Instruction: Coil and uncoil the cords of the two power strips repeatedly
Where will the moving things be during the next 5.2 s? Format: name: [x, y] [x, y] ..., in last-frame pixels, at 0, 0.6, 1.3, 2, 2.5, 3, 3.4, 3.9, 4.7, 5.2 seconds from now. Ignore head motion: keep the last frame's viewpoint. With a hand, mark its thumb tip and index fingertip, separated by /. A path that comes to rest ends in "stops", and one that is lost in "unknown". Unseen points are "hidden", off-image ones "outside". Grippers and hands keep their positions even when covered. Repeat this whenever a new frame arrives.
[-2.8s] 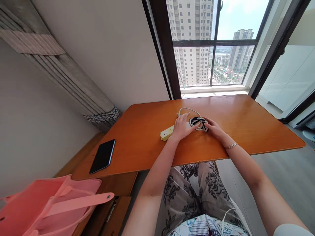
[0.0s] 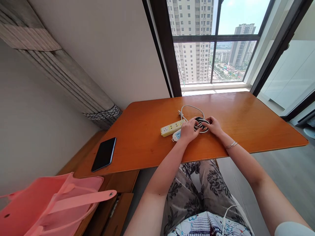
white and blue power strip with white cord: [178, 134] [178, 134] [178, 134] [180, 135] [179, 135] [187, 132] [186, 132] hidden hidden hidden
left hand: [200, 128]/[199, 125] [202, 127]/[197, 118] [196, 123]/[194, 116] [196, 123]/[195, 115] [196, 120]/[191, 115] [199, 127]/[197, 115] [196, 128]/[196, 123] [191, 123]/[190, 119] stops
right hand: [201, 122]/[205, 121] [201, 126]/[205, 121] [201, 126]/[204, 121] [204, 123]/[206, 118] [195, 135]/[196, 127] [203, 121]/[202, 121] [215, 116]/[215, 116] [230, 110]/[227, 112] [240, 112]/[230, 111] [237, 109]/[231, 111]

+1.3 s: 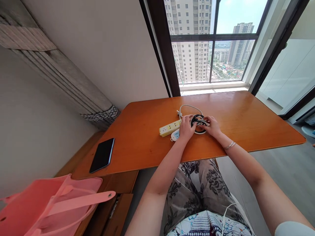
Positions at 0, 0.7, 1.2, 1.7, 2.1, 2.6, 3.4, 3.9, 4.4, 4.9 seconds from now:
white and blue power strip with white cord: [177, 134] [179, 134] [178, 135] [186, 132] [186, 132] hidden hidden hidden hidden hidden
left hand: [195, 123]/[193, 116] [195, 123]/[193, 114] [195, 120]/[190, 115] [198, 127]/[195, 114] [195, 128]/[195, 122] [190, 123]/[189, 119] [188, 122]/[187, 118] [188, 122]/[188, 119] [189, 122]/[188, 119] [192, 126]/[192, 122]
right hand: [200, 126]/[203, 121] [203, 122]/[205, 118] [193, 135]/[194, 127] [201, 120]/[200, 120] [213, 115]/[214, 116] [228, 109]/[226, 112] [239, 111]/[229, 111] [235, 108]/[229, 110] [230, 111]/[226, 112] [208, 115]/[208, 111]

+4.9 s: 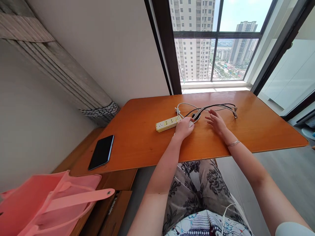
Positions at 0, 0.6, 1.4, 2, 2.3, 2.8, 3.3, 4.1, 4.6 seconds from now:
left hand: [193, 125]/[193, 121] [194, 126]/[194, 124] [193, 126]/[194, 123] [194, 127]/[194, 123] [194, 127]/[195, 120] [196, 123]/[195, 121] [180, 122]/[185, 117] [181, 124]/[183, 120] [183, 123]/[182, 117]
right hand: [210, 114]/[210, 110] [209, 116]/[212, 110] [219, 113]/[215, 112] [242, 111]/[243, 107] [277, 97]/[276, 95] [286, 82]/[299, 56] [250, 108]/[251, 92] [188, 116]/[185, 112] [185, 115]/[187, 114]

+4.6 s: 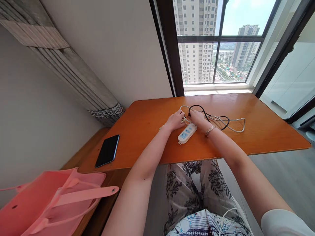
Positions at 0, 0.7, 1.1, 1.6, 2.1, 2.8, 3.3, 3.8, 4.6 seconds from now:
yellow power strip with black cord: [168, 124] [187, 111] [209, 94] [201, 134] [192, 135] [146, 132] [157, 134] [180, 142] [186, 139]
left hand: [185, 124]/[185, 118] [186, 123]/[182, 115] [182, 121]/[178, 115] [209, 116]/[212, 114] [192, 110]/[191, 117] [120, 101]/[120, 113] [132, 97]/[139, 105] [167, 102]/[177, 109] [190, 116]/[194, 113]
right hand: [188, 116]/[189, 115] [198, 104]/[198, 104] [221, 85]/[220, 86] [207, 118]/[205, 117] [233, 116]/[227, 113] [286, 111]/[292, 115] [243, 121]/[241, 119] [203, 129]/[204, 109] [212, 139]/[208, 132]

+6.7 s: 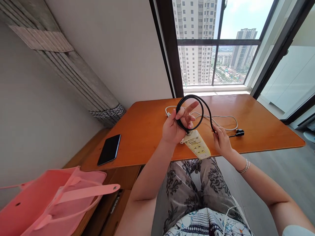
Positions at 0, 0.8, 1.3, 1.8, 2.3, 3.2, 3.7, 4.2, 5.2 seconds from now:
yellow power strip with black cord: [197, 144] [198, 146] [192, 144] [199, 161] [192, 156] [195, 156] stops
left hand: [176, 102]/[176, 120] [203, 127]/[208, 131] [192, 115]/[194, 121] [197, 114]/[192, 129] [194, 113]/[196, 122] [198, 116]/[200, 126] [193, 114]/[190, 127] [191, 113]/[190, 126] [201, 119]/[198, 129]
right hand: [214, 134]/[211, 124] [203, 146]/[197, 134] [214, 142]/[206, 138] [206, 117]/[203, 109] [211, 118]/[208, 120] [209, 121]/[199, 113] [210, 125]/[205, 121] [207, 123]/[203, 126] [202, 130]/[207, 131]

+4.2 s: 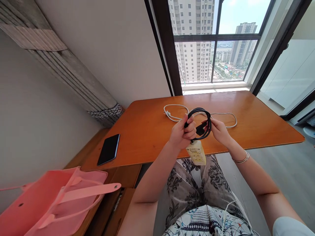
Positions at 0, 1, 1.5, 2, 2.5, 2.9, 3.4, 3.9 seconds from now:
left hand: [189, 111]/[188, 124] [199, 117]/[196, 127] [206, 124]/[202, 132] [202, 122]/[199, 130] [190, 110]/[189, 124] [185, 109]/[185, 124] [194, 116]/[192, 129] [194, 114]/[195, 125]
right hand: [206, 121]/[202, 124] [201, 128]/[205, 128] [206, 134]/[206, 128] [209, 133]/[213, 115] [212, 135]/[211, 130] [214, 143]/[217, 142] [206, 121]/[200, 115] [214, 119]/[203, 114]

